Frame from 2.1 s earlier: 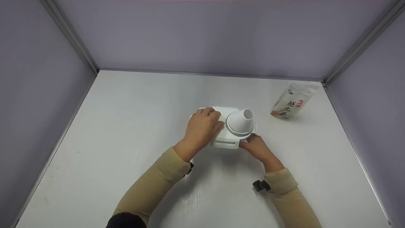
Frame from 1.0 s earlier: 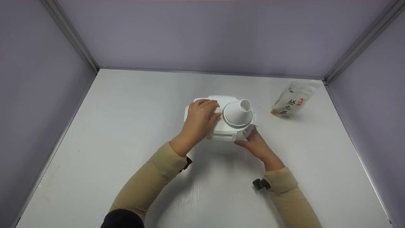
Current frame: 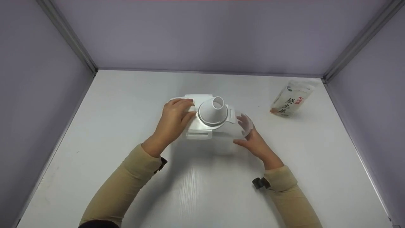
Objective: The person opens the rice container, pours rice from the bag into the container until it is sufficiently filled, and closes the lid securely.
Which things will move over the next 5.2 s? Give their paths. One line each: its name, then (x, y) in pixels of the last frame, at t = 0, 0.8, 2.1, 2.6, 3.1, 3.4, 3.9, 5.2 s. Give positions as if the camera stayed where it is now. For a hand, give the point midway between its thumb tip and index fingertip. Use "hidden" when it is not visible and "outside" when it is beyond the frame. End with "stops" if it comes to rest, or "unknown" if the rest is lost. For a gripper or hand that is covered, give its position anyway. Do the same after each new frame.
white container lid with spout: (199, 113) (178, 111) (157, 112) (152, 114) (150, 114) stops
left hand: (194, 108) (172, 106) (151, 107) (146, 109) stops

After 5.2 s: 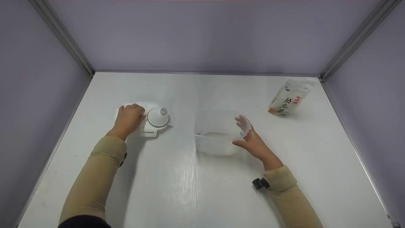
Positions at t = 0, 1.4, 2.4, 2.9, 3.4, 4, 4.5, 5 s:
white container lid with spout: (147, 118) (148, 116) (149, 111) stops
left hand: (143, 114) (143, 111) (142, 112) (143, 109) (143, 109) (157, 101) (194, 117) (200, 122)

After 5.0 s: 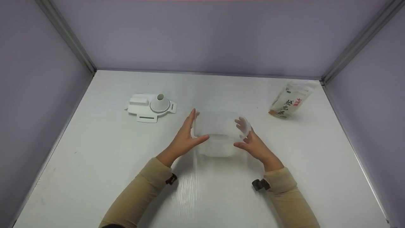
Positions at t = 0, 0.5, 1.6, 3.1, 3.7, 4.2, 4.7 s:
right hand: (235, 130) (235, 130) (246, 131) (290, 113) (300, 110) (301, 106) (302, 102)

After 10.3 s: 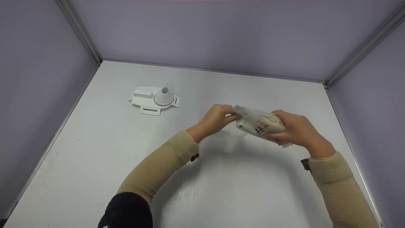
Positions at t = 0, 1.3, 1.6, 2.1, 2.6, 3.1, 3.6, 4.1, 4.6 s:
right hand: (267, 127) (267, 125) (267, 125) (266, 125) (263, 127) (261, 130) (265, 133) (262, 141) (270, 135)

